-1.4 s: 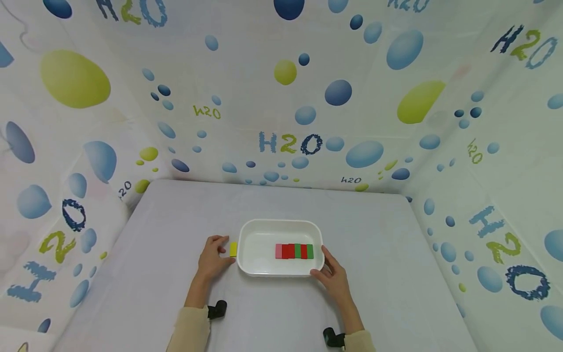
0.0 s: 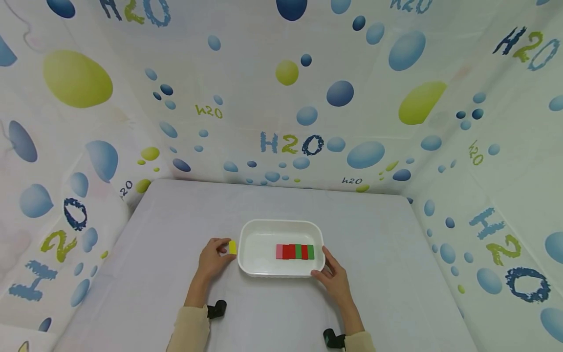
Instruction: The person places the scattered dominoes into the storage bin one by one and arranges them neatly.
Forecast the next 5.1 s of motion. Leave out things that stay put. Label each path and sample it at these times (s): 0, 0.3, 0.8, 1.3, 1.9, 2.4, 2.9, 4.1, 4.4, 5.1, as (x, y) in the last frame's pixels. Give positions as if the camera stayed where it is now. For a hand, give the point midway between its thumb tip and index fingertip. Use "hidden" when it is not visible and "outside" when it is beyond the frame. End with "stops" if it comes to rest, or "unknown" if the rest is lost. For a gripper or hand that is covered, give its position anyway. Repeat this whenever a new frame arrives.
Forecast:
yellow domino: (232, 247) (230, 246) (227, 245) (222, 241) (228, 225) (254, 227) (266, 235) (272, 248) stops
left hand: (226, 247) (222, 247) (219, 245) (215, 242) (221, 226) (247, 228) (258, 236) (263, 247) stops

